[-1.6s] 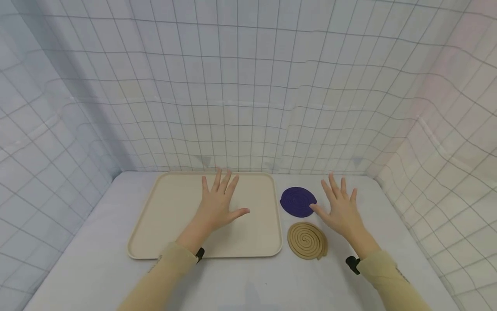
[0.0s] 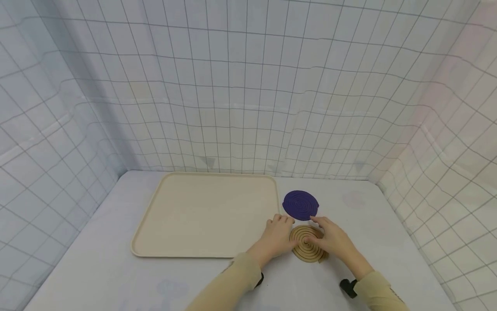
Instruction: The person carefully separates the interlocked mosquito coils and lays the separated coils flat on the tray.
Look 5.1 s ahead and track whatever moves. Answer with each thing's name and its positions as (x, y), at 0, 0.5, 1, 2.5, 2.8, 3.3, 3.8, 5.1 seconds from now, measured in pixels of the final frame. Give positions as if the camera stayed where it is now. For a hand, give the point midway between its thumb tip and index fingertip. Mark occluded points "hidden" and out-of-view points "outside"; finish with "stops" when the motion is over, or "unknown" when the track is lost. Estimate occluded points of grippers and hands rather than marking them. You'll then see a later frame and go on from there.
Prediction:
tan spiral mosquito coil: (308, 244) (308, 243) (309, 242) (281, 226) (273, 229) (266, 232) (265, 239) (262, 239)
tan spiral mosquito coil: (308, 244) (309, 243) (310, 242) (281, 226) (274, 229) (267, 232) (266, 239) (262, 239)
left hand: (289, 231) (288, 237) (289, 238) (269, 220) (264, 222) (257, 224) (259, 234) (254, 233)
right hand: (300, 228) (305, 235) (307, 234) (280, 223) (274, 226) (273, 230) (270, 234) (265, 232)

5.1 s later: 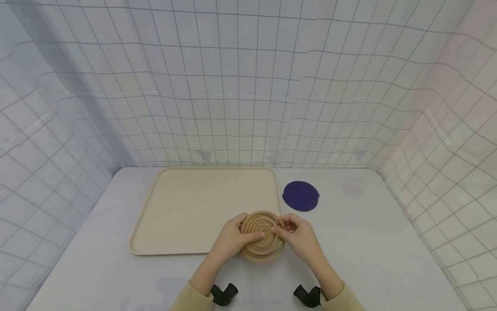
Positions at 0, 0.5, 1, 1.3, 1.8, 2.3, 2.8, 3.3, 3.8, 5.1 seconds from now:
tan spiral mosquito coil: (262, 235) (259, 230) (262, 243) (262, 236) (261, 245) (261, 237) (261, 244) (262, 240) (261, 240) (260, 253)
tan spiral mosquito coil: (262, 235) (261, 230) (263, 242) (263, 235) (263, 244) (263, 236) (262, 243) (263, 239) (262, 239) (260, 251)
left hand: (254, 228) (248, 223) (252, 236) (249, 228) (250, 232) (247, 230) (248, 232) (245, 227) (243, 224) (246, 233)
right hand: (265, 227) (264, 227) (262, 230) (263, 227) (258, 231) (262, 228) (258, 232) (261, 230) (260, 229) (251, 235)

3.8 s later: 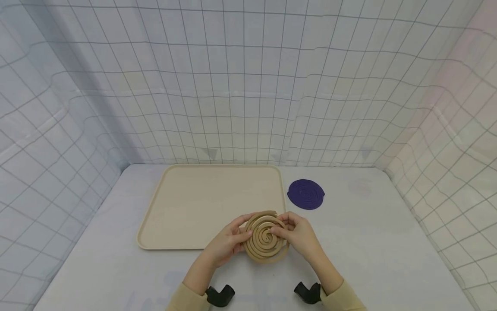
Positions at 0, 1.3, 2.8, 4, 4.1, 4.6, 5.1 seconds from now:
tan spiral mosquito coil: (266, 238) (264, 250) (259, 245) (251, 237) (250, 236) (248, 232) (244, 226)
tan spiral mosquito coil: (266, 236) (265, 248) (260, 241) (254, 233) (253, 232) (251, 228) (251, 220)
left hand: (248, 221) (250, 230) (242, 228) (235, 225) (234, 225) (228, 224) (223, 223)

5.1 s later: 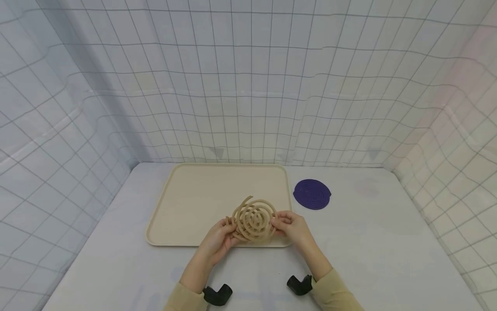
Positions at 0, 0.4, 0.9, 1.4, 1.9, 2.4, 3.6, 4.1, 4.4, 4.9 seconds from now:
tan spiral mosquito coil: (249, 224) (243, 220) (235, 221) (231, 225) (230, 227) stops
tan spiral mosquito coil: (256, 219) (260, 214) (264, 213) (265, 215) (265, 220) (264, 223) (275, 232) stops
left hand: (229, 221) (224, 220) (216, 217) (210, 217) (206, 221) (208, 222) (215, 229) (217, 228) (231, 217) (278, 201)
right hand: (264, 218) (266, 214) (270, 212) (274, 214) (275, 216) (275, 217) (277, 221) (294, 207) (311, 199) (319, 190)

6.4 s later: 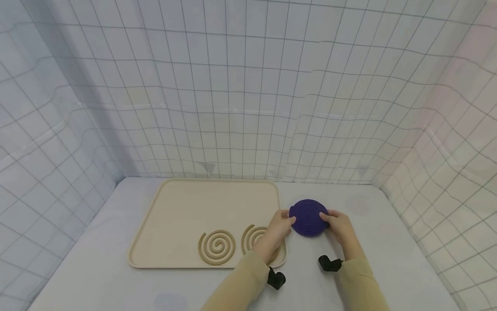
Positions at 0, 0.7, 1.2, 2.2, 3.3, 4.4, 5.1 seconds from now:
purple interlocked mosquito coils: (308, 218) (292, 220) (272, 234) (262, 246) (256, 247) (251, 242) (254, 245)
left hand: (284, 214) (269, 214) (250, 219) (247, 234) (244, 238) stops
right hand: (314, 213) (296, 220) (281, 225) (267, 232) (262, 235) (258, 240) (259, 236)

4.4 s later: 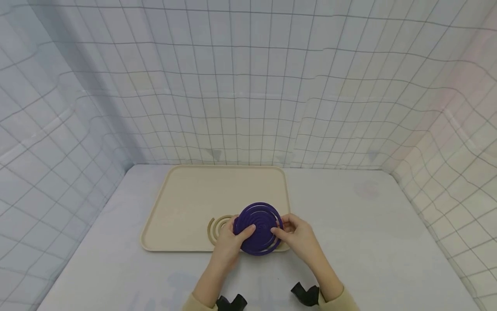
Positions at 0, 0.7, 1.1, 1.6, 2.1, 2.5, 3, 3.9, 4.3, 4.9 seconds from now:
purple interlocked mosquito coils: (259, 229) (261, 232) (260, 235) (259, 241) (256, 231) (258, 238) (259, 243) (260, 243) (259, 243) (255, 246)
right hand: (266, 227) (266, 223) (266, 228) (261, 227) (262, 223) (260, 226) (257, 228) (255, 225) (257, 225) (252, 224)

